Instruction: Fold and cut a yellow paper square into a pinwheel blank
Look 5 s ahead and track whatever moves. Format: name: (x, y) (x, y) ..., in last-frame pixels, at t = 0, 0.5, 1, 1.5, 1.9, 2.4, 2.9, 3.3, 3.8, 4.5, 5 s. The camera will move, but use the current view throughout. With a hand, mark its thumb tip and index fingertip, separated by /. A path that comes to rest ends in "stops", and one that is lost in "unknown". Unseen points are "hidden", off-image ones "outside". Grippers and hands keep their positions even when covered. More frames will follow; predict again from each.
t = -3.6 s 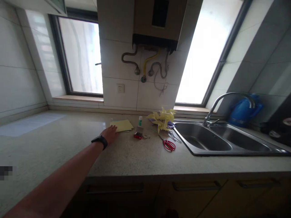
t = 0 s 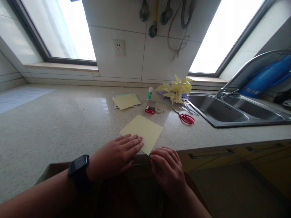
right hand: (154, 159)/(150, 158) (158, 170)/(149, 158) (158, 169)/(149, 156) (157, 169)/(148, 156) (156, 166)/(148, 154) (154, 164)/(147, 152) (154, 164)/(147, 153) (153, 162)/(147, 150) stops

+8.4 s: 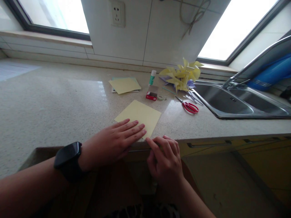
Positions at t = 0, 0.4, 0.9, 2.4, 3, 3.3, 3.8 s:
right hand: (153, 150)/(146, 139) (151, 149)/(146, 135) (152, 149)/(146, 136) (146, 147)/(143, 129) (147, 148)/(144, 133) (149, 149)/(144, 138) (152, 151)/(145, 140)

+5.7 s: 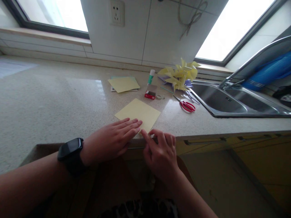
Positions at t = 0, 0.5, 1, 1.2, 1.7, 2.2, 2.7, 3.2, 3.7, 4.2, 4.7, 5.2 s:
right hand: (148, 143)/(142, 130) (144, 142)/(142, 125) (143, 145)/(141, 127) (144, 144)/(142, 130) (146, 146)/(144, 133) (147, 147)/(143, 135) (146, 144)/(143, 130) (143, 142)/(142, 126) (143, 144)/(142, 128) (143, 146)/(143, 131) (139, 143)/(142, 124) (141, 142)/(142, 124)

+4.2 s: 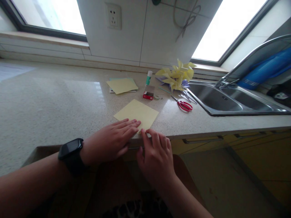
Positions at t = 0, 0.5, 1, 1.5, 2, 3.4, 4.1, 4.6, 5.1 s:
right hand: (142, 146)/(142, 131) (138, 142)/(141, 125) (139, 142)/(141, 124) (142, 142)/(141, 129) (144, 144)/(142, 132) (136, 142)/(140, 124) (143, 141)/(142, 126) (144, 141)/(142, 128) (143, 141)/(142, 125)

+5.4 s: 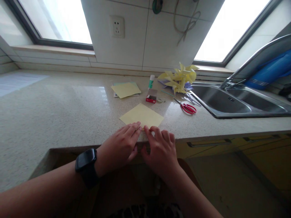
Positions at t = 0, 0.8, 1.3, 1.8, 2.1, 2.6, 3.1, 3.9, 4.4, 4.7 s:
yellow paper square: (141, 119) (152, 121) (150, 120) (149, 121) (149, 120) stops
left hand: (135, 145)/(144, 128) (151, 148)/(154, 134) (155, 149)/(156, 133) (154, 145)/(155, 131) (153, 145)/(154, 131) (153, 146)/(155, 131) (154, 144)/(156, 130) (152, 143)/(155, 130) stops
right hand: (144, 144)/(146, 127) (160, 145)/(156, 134) (159, 143)/(155, 131) (158, 143)/(155, 130) (159, 145)/(156, 131) (158, 145)/(155, 131) (157, 143)/(155, 130) (160, 144)/(155, 130) (157, 144)/(155, 129) (158, 143)/(156, 128)

